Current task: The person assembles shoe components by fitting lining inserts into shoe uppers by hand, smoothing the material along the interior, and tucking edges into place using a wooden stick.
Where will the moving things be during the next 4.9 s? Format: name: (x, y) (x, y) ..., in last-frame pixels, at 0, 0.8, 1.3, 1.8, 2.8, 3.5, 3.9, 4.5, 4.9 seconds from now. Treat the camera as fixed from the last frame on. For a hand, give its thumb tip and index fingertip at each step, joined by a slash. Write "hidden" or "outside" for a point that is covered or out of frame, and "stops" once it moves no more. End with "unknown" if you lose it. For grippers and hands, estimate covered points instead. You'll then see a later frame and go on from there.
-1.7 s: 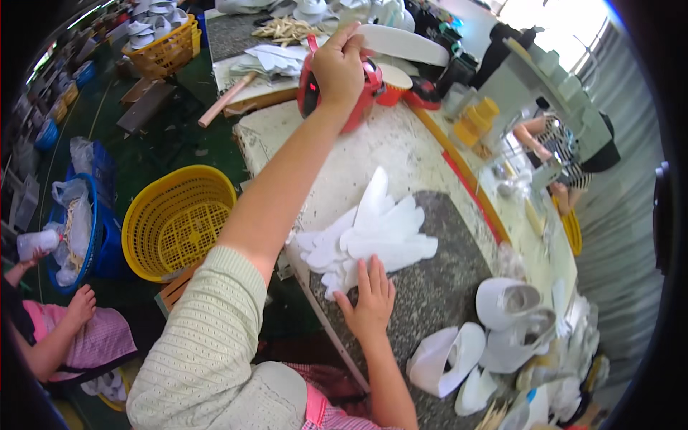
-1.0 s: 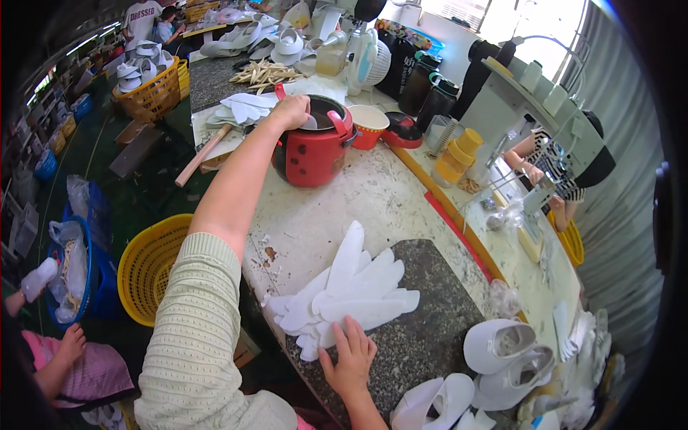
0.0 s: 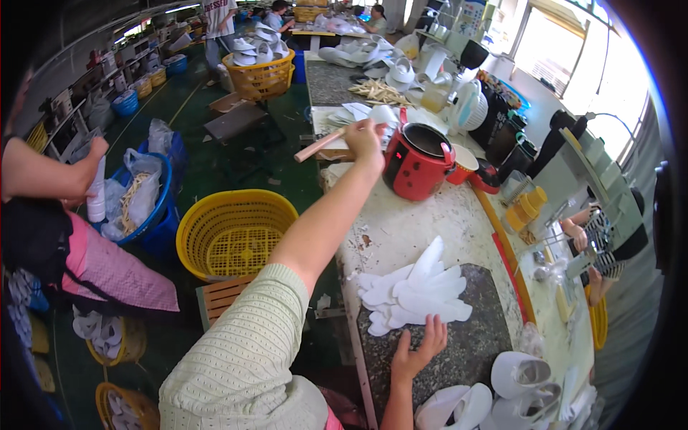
white lining insert strip: (383, 116) outside outside outside hidden hidden hidden (442, 423) (423, 424)
white shoe upper with sparkly bow: (454, 410) (454, 410) outside (426, 402) (413, 411) (425, 421) (430, 421) (449, 412) (443, 410)
left hand: (372, 119)/(370, 119) (458, 388)/(459, 375) outside (406, 417)/(410, 416) (391, 403)/(419, 394) (387, 402)/(410, 405) (398, 409)/(419, 412) (414, 412)/(432, 411) (400, 409)/(418, 412)
right hand: (406, 334)/(429, 316) outside outside outside (414, 426)/(427, 421) (411, 427)/(421, 422) outside (434, 423)/(441, 426) (442, 421)/(449, 423)

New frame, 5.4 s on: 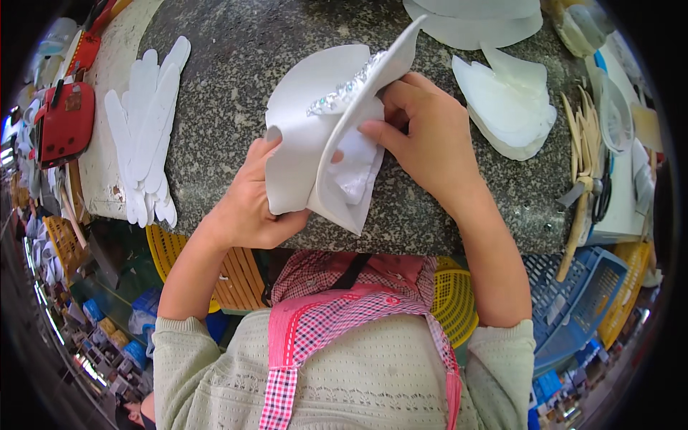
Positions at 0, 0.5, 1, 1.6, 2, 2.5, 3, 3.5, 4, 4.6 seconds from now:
white lining insert strip: (357, 157) (366, 173) (345, 186) (320, 202) (307, 187) (312, 196) (317, 190) hidden hidden hidden
white shoe upper with sparkly bow: (328, 129) (353, 112) (343, 83) (291, 166) (288, 157) (289, 166) (301, 154) (358, 76) (333, 103) (385, 91)
left hand: (301, 212)/(321, 184) (301, 193)/(328, 170) (301, 277)/(314, 277) (293, 229)/(295, 197) (297, 233)/(294, 209) (293, 237)/(297, 204) (286, 248)/(285, 226) (246, 216)/(195, 124) (350, 204)/(327, 113) (330, 149)/(327, 136)
right hand: (370, 128)/(385, 116) (412, 112)/(421, 104) (348, 174)/(339, 150) (324, 172)/(316, 153) (348, 184)/(321, 173) (362, 200)/(327, 182) (392, 193)/(337, 169) (374, 187)/(351, 139) (360, 219)/(379, 100) (563, 132)/(572, 116)

